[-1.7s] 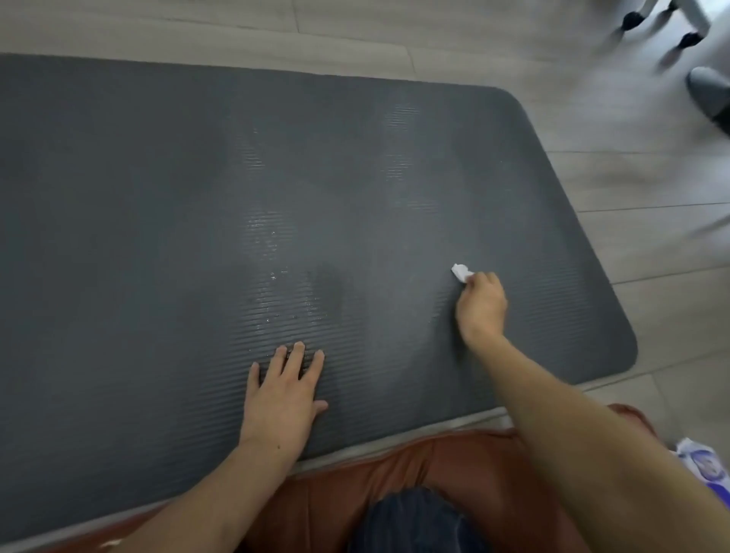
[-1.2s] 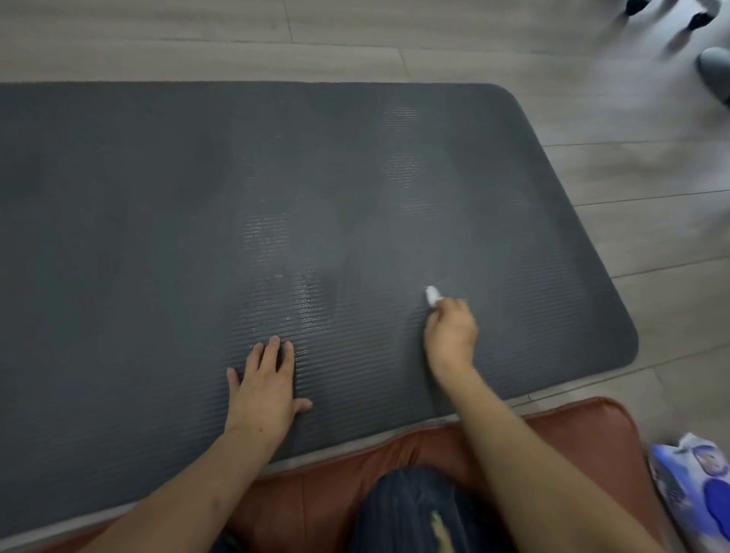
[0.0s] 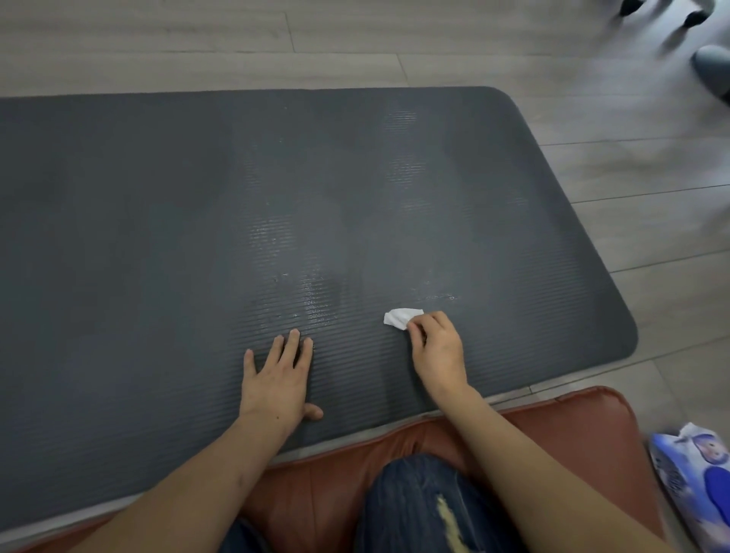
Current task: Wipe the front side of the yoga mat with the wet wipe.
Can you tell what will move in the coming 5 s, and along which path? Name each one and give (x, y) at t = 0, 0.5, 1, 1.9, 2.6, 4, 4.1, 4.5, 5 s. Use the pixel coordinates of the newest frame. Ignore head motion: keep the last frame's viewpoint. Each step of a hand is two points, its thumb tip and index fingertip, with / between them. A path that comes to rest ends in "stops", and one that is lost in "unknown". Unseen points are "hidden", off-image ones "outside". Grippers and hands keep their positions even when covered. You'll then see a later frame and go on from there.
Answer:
crumpled white wet wipe: (403, 318) (400, 316) (343, 314) (462, 278) (334, 316) (434, 314) (352, 347) (414, 333) (422, 342)
right hand: (412, 327)/(411, 328) (414, 330)/(407, 317) (349, 325)/(349, 325) (469, 292)/(470, 293) (345, 333)/(342, 329) (428, 339)/(425, 326) (359, 369)/(355, 362) (413, 354)/(412, 350) (424, 366)/(419, 353)

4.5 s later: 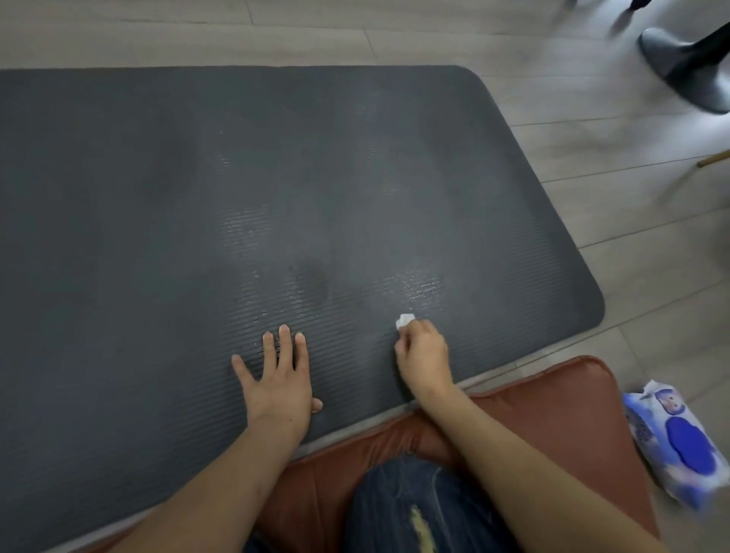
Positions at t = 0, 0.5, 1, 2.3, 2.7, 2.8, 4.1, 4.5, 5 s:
crumpled white wet wipe: (405, 320) (413, 329) hidden (409, 329) (351, 357) (387, 325) (306, 272) (282, 190) (236, 105)
left hand: (317, 396)/(295, 333) (318, 396)/(295, 332) (319, 395)/(295, 331) (320, 395)/(296, 331) (319, 395)/(296, 331) (313, 394)/(292, 334) (230, 296)/(226, 281) (191, 210)/(189, 199) (144, 147)/(137, 142)
right hand: (406, 341)/(404, 338) (417, 352)/(411, 340) (429, 360)/(423, 353) (426, 337)/(425, 337) (367, 374)/(364, 368) (402, 338)/(405, 336) (324, 266)/(323, 267) (298, 187)/(295, 187) (252, 115)/(250, 115)

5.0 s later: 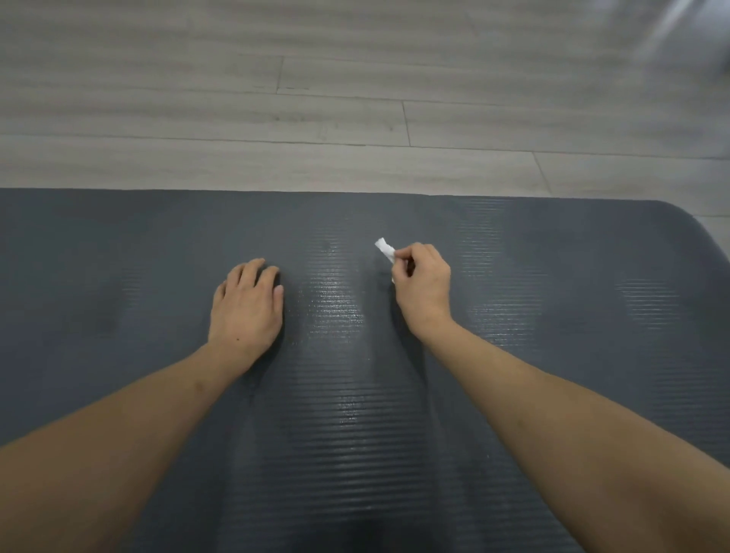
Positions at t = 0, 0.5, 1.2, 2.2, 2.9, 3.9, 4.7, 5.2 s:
crumpled white wet wipe: (387, 250) (364, 220) (286, 192) (291, 187) (323, 199) (325, 215) (414, 221) (407, 227)
left hand: (275, 289)/(270, 277) (235, 245)/(238, 232) (233, 247)/(234, 224) (239, 251)/(236, 228) (239, 248)/(237, 226) stops
right hand: (402, 262)/(399, 263) (380, 238)/(375, 235) (281, 215)/(283, 212) (290, 203)/(290, 201) (340, 213)/(337, 214) (344, 228)/(344, 225) (403, 234)/(406, 234) (395, 243)/(396, 243)

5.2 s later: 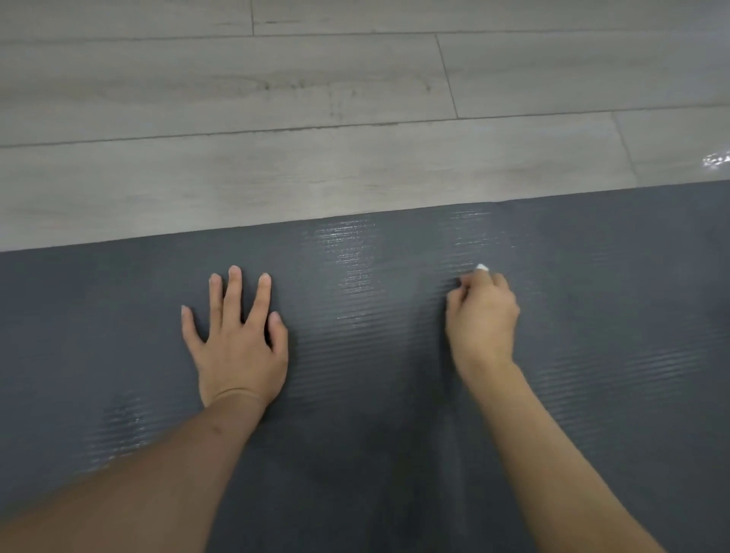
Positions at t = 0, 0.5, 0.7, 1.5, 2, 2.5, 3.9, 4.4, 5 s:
crumpled white wet wipe: (481, 268) (473, 280) (345, 290) (484, 246) (456, 301) (438, 314) (478, 331) (496, 350) (415, 358)
left hand: (267, 314)/(255, 277) (269, 315)/(260, 277) (268, 316)/(264, 279) (273, 314)/(268, 278) (276, 314)/(271, 278) stops
right hand: (466, 291)/(466, 287) (487, 296)/(485, 291) (340, 328)/(340, 320) (483, 262)/(480, 256) (438, 334)/(436, 323) (428, 346)/(425, 332) (466, 361)/(466, 353) (485, 376)/(485, 366) (405, 385)/(402, 376)

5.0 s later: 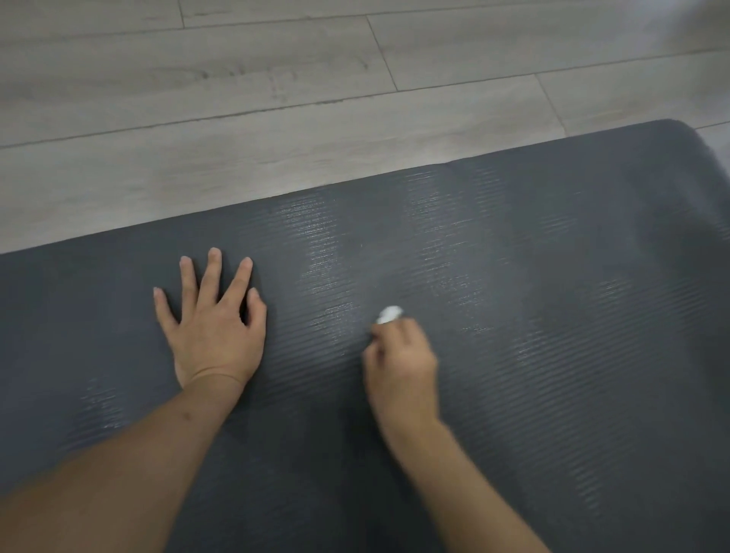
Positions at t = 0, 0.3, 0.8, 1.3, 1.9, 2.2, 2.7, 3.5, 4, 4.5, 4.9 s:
crumpled white wet wipe: (389, 315) (464, 301) (444, 336) (445, 341) (436, 349) (399, 343) (438, 327) (461, 303) (508, 319) (475, 346) (392, 390)
left hand: (248, 291)/(239, 260) (248, 292)/(240, 260) (246, 295)/(245, 277) (281, 439)/(276, 395) (282, 439)/(277, 395) (278, 439)/(272, 392) stops
right hand: (383, 341)/(378, 335) (475, 321)/(472, 313) (443, 353)/(445, 347) (446, 359)/(441, 354) (438, 368)/(435, 361) (387, 371)/(385, 363) (445, 350)/(437, 335) (484, 318)/(478, 313) (526, 337)/(521, 327) (499, 366)/(494, 357) (412, 413)/(405, 400)

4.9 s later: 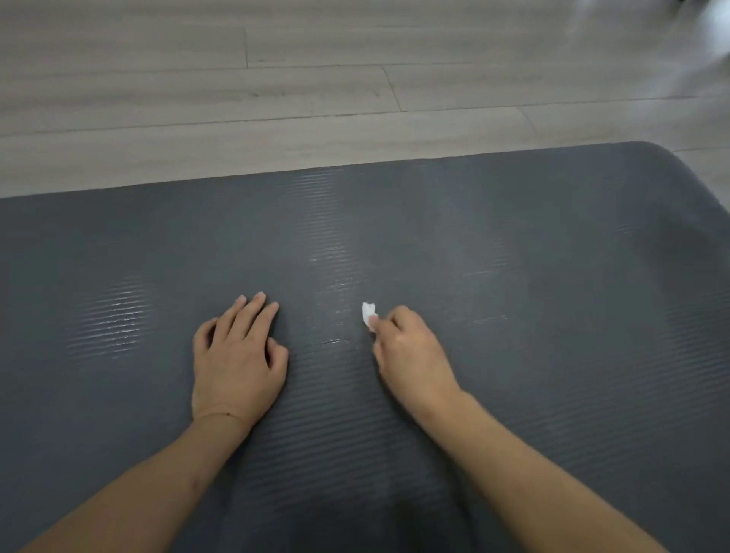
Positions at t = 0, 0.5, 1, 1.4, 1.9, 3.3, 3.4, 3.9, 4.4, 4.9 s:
crumpled white wet wipe: (370, 315) (345, 329) (352, 330) (343, 329) (325, 347) (400, 357) (322, 383) (311, 395) (341, 395) (373, 374)
left hand: (268, 341)/(266, 310) (273, 338)/(267, 309) (273, 338)/(265, 309) (281, 336)/(266, 310) (288, 336)/(275, 311) stops
right hand: (385, 336)/(381, 327) (374, 344)/(369, 338) (368, 359)/(364, 343) (333, 353)/(332, 350) (321, 376)/(321, 364) (391, 388)/(392, 368) (323, 420)/(320, 403) (317, 433)/(312, 410) (344, 432)/(341, 410) (373, 404)/(373, 380)

